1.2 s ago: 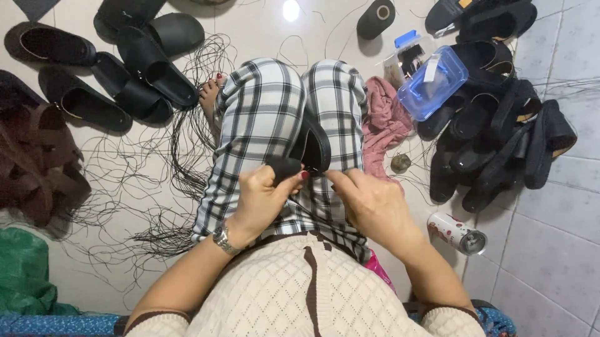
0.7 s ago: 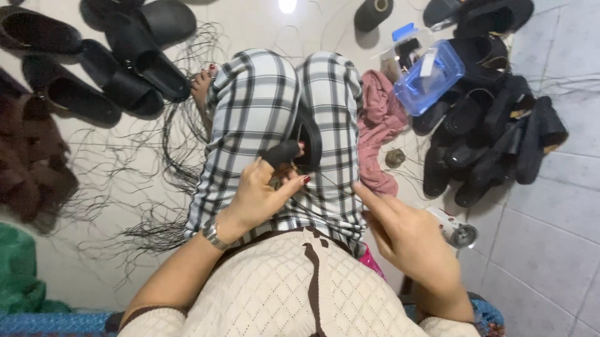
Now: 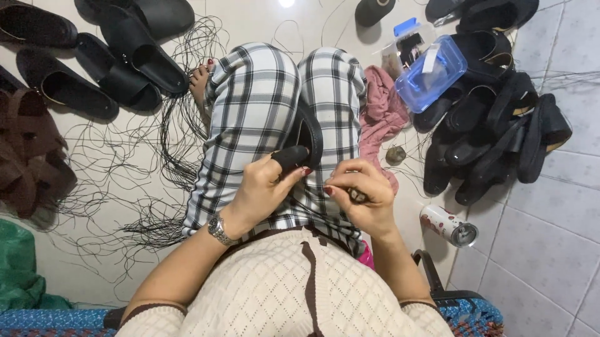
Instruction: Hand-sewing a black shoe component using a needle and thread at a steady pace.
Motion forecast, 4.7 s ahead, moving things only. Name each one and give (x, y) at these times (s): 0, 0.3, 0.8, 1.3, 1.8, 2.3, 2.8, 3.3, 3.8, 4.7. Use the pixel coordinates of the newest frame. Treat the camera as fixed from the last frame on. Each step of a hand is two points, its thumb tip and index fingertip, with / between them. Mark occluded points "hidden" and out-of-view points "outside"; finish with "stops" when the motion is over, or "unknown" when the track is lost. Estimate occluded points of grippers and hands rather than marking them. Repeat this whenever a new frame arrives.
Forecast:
wooden-handled sewing awl: (356, 195) (360, 188) (369, 190) (367, 194) (341, 197) (543, 205) (571, 223) (460, 164) (341, 178) (345, 176)
black sewing thread: (317, 183) (317, 180) (313, 182) (309, 185) (295, 197) (302, 170) (410, 176) (302, 168) (302, 177) (303, 196)
left hand: (307, 171)/(305, 163) (306, 171)/(306, 161) (286, 168)/(286, 174) (272, 165)/(273, 172) (281, 171)/(280, 183) (77, 107)/(79, 110) (304, 178)/(281, 183) (193, 123)/(182, 127) (289, 176)/(278, 181) (300, 159)/(277, 165)
right hand: (326, 190)/(328, 186) (330, 186)/(328, 188) (336, 189)/(337, 190) (334, 203)/(341, 177) (318, 203)/(309, 199) (537, 171)/(528, 178) (589, 187)/(569, 187) (450, 149)/(454, 134) (314, 171)/(317, 175) (318, 170)/(318, 172)

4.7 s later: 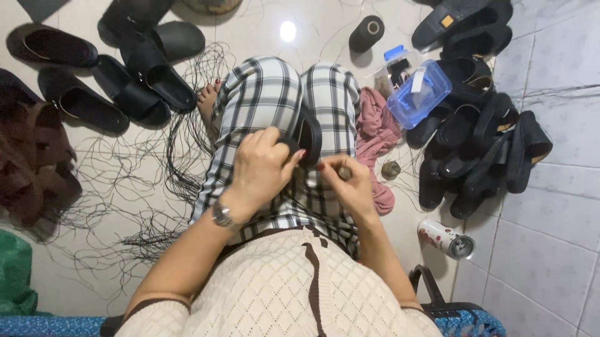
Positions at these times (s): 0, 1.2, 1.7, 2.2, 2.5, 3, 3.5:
black sewing thread: (305, 192) hidden hidden hidden hidden (296, 187) (304, 176)
left hand: (302, 157)/(281, 163) (311, 170)/(289, 159) (316, 163)/(303, 144) (316, 164)/(303, 143) (318, 164)/(302, 141) (278, 185)/(271, 193) (297, 180)/(299, 168)
right hand: (318, 167)/(318, 169) (347, 179)/(324, 155) (341, 177)/(323, 161) (340, 173)/(323, 160) (333, 172)/(320, 158) (331, 190)/(322, 177) (332, 181)/(325, 171)

